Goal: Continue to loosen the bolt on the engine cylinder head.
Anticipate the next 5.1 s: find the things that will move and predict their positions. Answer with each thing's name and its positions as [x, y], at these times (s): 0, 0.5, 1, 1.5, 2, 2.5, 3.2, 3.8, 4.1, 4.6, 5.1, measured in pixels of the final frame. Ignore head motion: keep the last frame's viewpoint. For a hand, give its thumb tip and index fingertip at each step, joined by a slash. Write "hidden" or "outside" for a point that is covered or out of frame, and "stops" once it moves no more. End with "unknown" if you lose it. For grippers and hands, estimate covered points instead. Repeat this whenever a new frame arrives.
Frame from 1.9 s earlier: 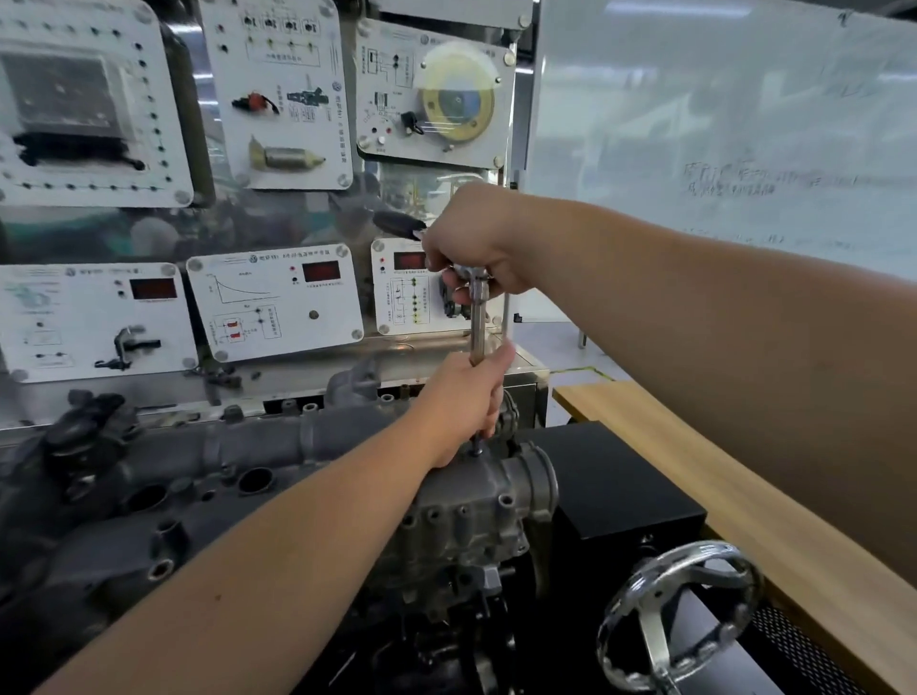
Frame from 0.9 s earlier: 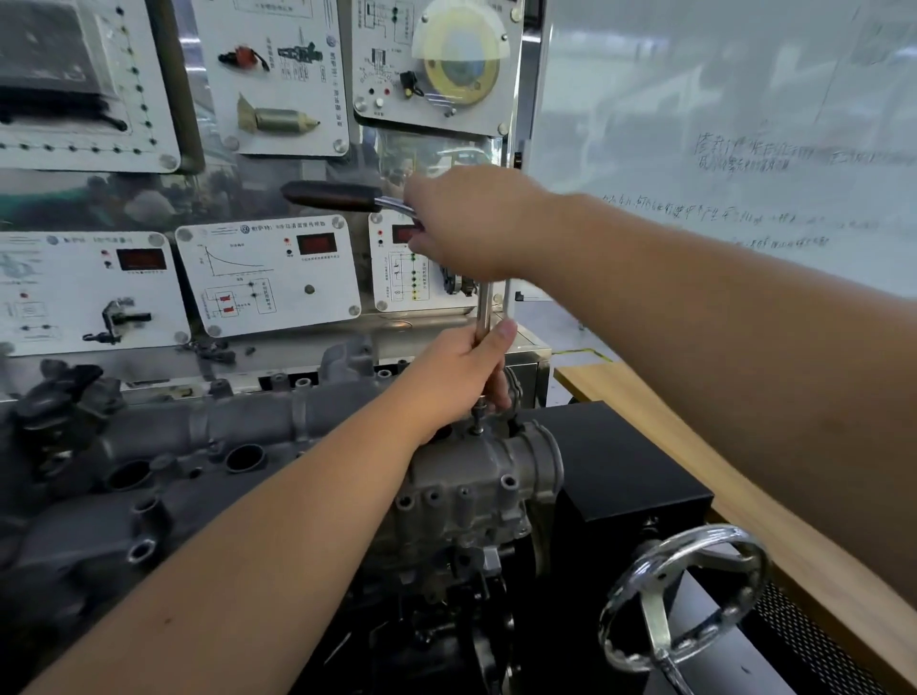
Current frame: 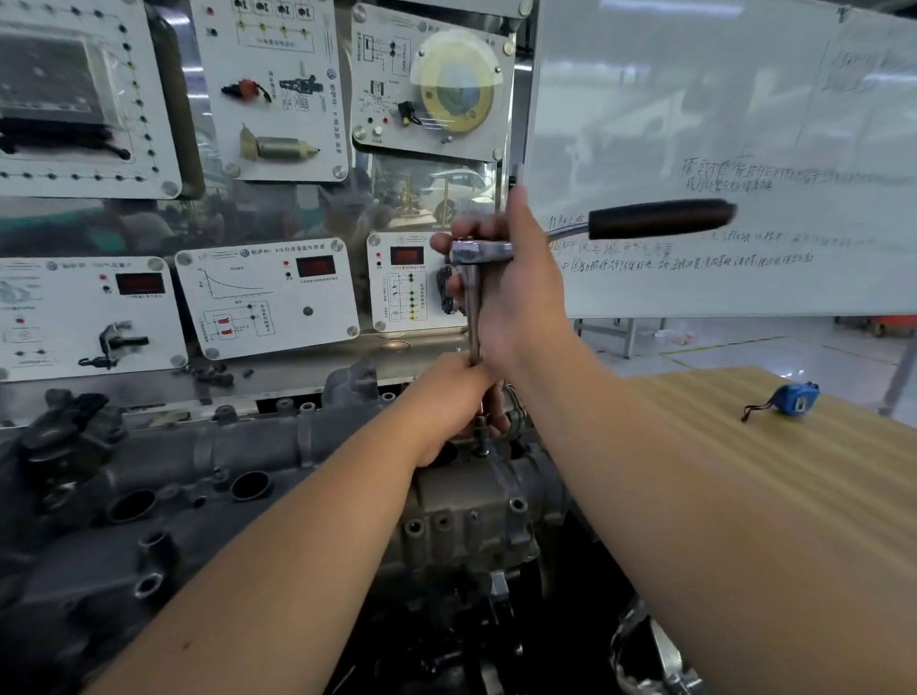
ratchet wrench with black handle: [590, 225] [473, 232] [489, 251] [505, 246] [384, 241] [618, 242] [449, 212] [562, 228] [459, 246] [345, 250] [577, 222]
chrome socket extension bar: [474, 348] [489, 349] [484, 396] [494, 345] [491, 350] [486, 352] [515, 357] [486, 350] [471, 349] [476, 355] [466, 349]
left hand: [506, 371]/[501, 396] [519, 344]/[515, 391] [504, 351]/[502, 372] [509, 364]/[509, 372] [511, 362]/[515, 377] [513, 370]/[510, 390] [533, 371]/[524, 404] [522, 365]/[520, 391] [503, 348]/[500, 394] [512, 360]/[495, 413] [500, 357]/[503, 415]
right hand: [506, 190]/[470, 233] [447, 258]/[446, 267] [459, 218]/[444, 237] [488, 243]/[472, 247] [442, 263]/[432, 281] [519, 208]/[479, 237] [488, 271]/[484, 272] [486, 221]/[458, 233] [443, 245]/[424, 263] [414, 254]/[403, 260] [471, 197]/[441, 225]

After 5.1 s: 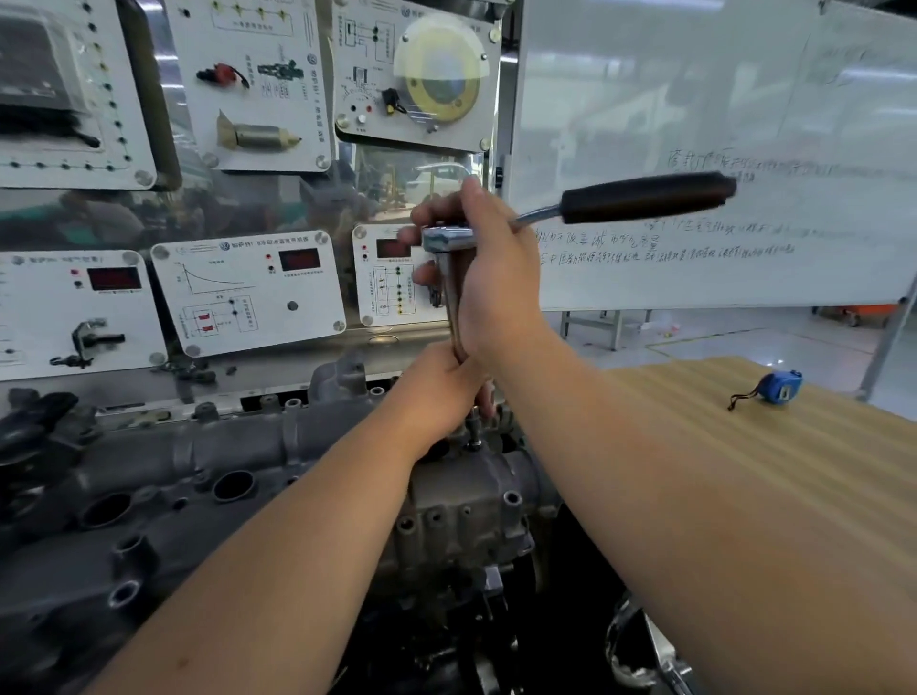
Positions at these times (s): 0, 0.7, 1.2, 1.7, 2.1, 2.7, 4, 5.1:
ratchet wrench with black handle: [570, 208] [357, 221] [514, 211] [376, 206] [512, 197] [616, 215] [433, 189] [417, 202]
chrome socket extension bar: [457, 341] [475, 342] [476, 342] [486, 340] [486, 339] [492, 330] [510, 342] [491, 347]
left hand: [491, 348]/[495, 408] [501, 342]/[499, 394] [513, 342]/[509, 397] [506, 337]/[506, 379] [500, 332]/[503, 385] [498, 332]/[505, 372] [521, 354]/[516, 377] [511, 356]/[509, 381]
right hand: [461, 182]/[430, 212] [397, 252]/[423, 258] [457, 205]/[439, 230] [440, 229]/[426, 236] [465, 193]/[453, 201] [539, 159]/[497, 208] [465, 225]/[450, 240] [440, 250]/[435, 253]

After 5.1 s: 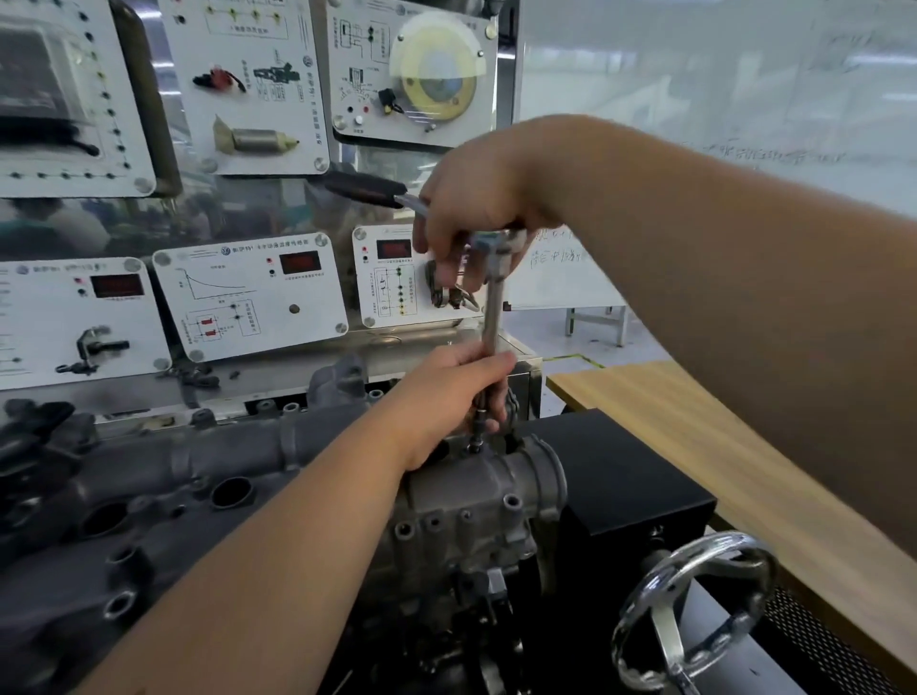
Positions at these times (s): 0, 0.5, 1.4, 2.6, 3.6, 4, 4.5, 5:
ratchet wrench with black handle: [410, 202] [600, 201] [414, 220] [363, 217] [362, 219] [577, 231] [427, 242] [357, 213]
chrome socket extension bar: [489, 347] [472, 338] [485, 337] [476, 344] [486, 344] [479, 340] [460, 348] [482, 345]
left hand: [509, 355]/[508, 381] [488, 354]/[498, 366] [507, 338]/[511, 371] [496, 341]/[504, 371] [520, 354]/[515, 399] [508, 352]/[508, 386] [506, 350]/[493, 398] [505, 346]/[511, 388]
right hand: [435, 250]/[430, 253] [480, 183]/[440, 212] [420, 211]/[421, 252] [383, 219]/[395, 229] [388, 240]/[441, 244] [490, 170]/[453, 225] [387, 229]/[396, 244] [397, 260]/[437, 239]

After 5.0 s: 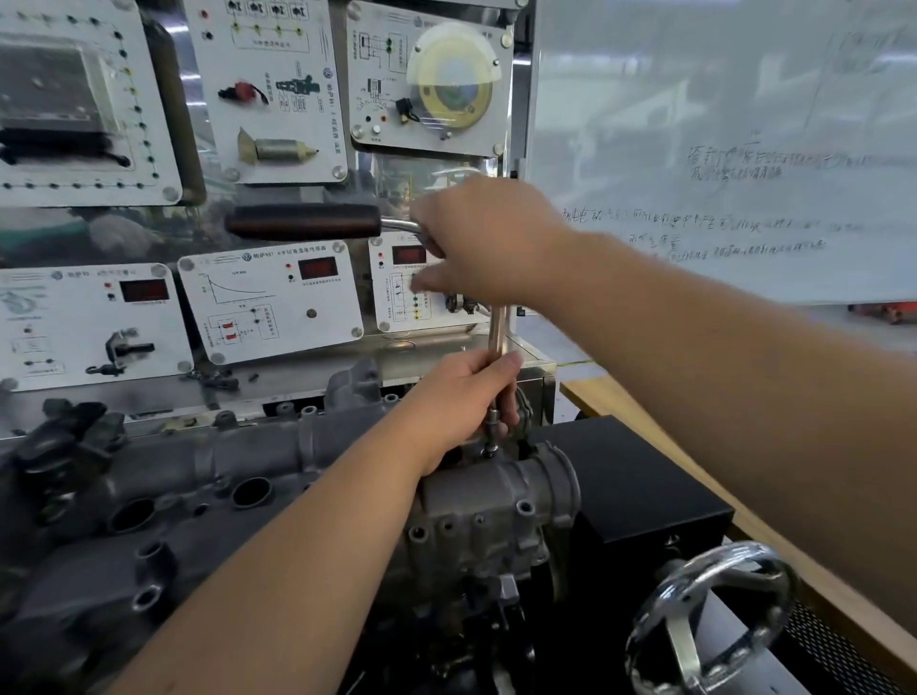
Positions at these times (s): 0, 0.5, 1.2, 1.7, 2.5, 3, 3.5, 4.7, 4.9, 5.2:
ratchet wrench with black handle: [375, 222] [551, 209] [364, 228] [556, 203] [452, 254] [506, 232] [396, 240] [396, 254] [586, 233] [584, 218]
chrome socket extension bar: [496, 351] [481, 345] [490, 346] [468, 349] [491, 350] stops
right hand: [413, 268]/[453, 247] [483, 190]/[463, 211] [402, 244]/[420, 250] [458, 194]/[442, 211] [432, 231]/[450, 267] [488, 223]/[474, 234] [399, 232]/[451, 259] [423, 242]/[408, 278] [484, 195]/[459, 231] [508, 204]/[479, 237]

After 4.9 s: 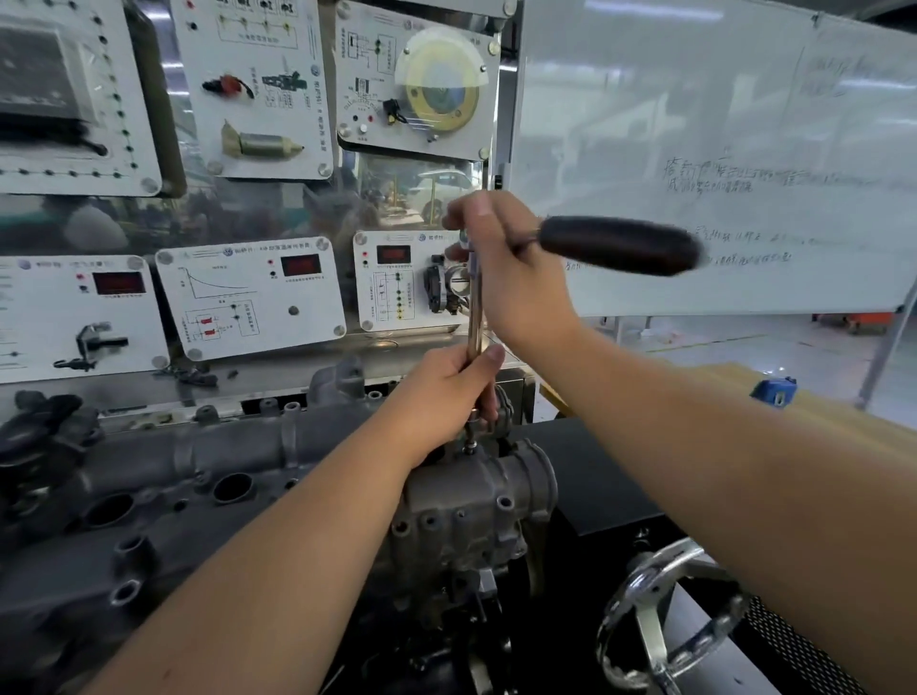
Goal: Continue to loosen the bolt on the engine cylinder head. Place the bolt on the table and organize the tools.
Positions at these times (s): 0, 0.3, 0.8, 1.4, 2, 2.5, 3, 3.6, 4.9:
ratchet wrench with black handle: [566, 238] [564, 224] [440, 198] [581, 225] [367, 260] [600, 232] [551, 112] [479, 174] outside
chrome socket extension bar: [474, 344] [479, 346] [512, 344] [472, 345] [474, 354] [483, 345] [425, 276] [344, 321] outside
left hand: [499, 342]/[501, 401] [510, 350]/[509, 395] [507, 353]/[509, 392] [498, 349]/[493, 395] [501, 348]/[495, 403] [511, 345]/[494, 384] [465, 275]/[465, 315] [381, 306]/[364, 363] outside
right hand: [470, 198]/[446, 232] [493, 208]/[465, 239] [485, 245]/[475, 245] [502, 202]/[462, 215] [416, 247]/[416, 264] [513, 213]/[463, 247] [435, 250]/[463, 280] [465, 432]/[474, 426] outside

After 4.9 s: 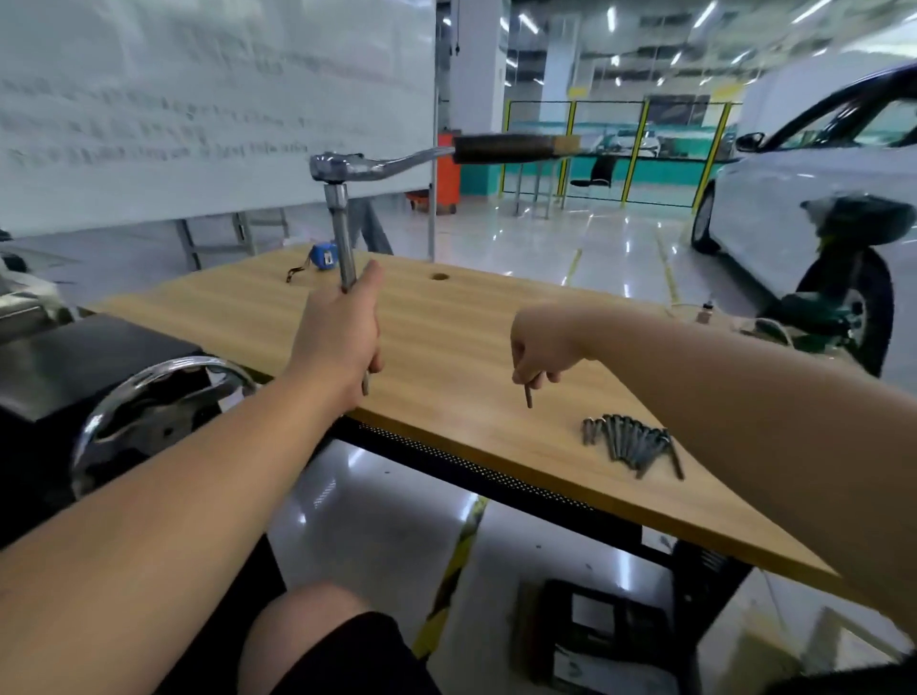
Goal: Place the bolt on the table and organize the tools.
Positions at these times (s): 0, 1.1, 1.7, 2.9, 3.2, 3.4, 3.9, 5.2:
ratchet wrench with black handle: [447, 150] [486, 263] [481, 391] [682, 431] [707, 453] [690, 443] [674, 433] [666, 431]
chrome socket extension bar: [348, 279] [372, 341] [346, 392] [512, 382] [513, 401] [514, 404] [508, 405] [560, 420]
short steel bolt: [527, 393] [581, 429] stops
left hand: [374, 259]/[367, 309] [400, 334]/[375, 378] [373, 399]/[337, 422] [511, 385]/[519, 393] [513, 407]/[518, 425] [513, 399]/[516, 423] [512, 399]/[504, 406] [557, 394]/[557, 399]
right hand: [520, 376]/[534, 384] [506, 296]/[481, 341] [390, 319]/[380, 339] [666, 378]/[674, 386] [693, 407]/[702, 426] [687, 393]/[683, 405] [671, 374]/[669, 378] [685, 361]/[687, 380]

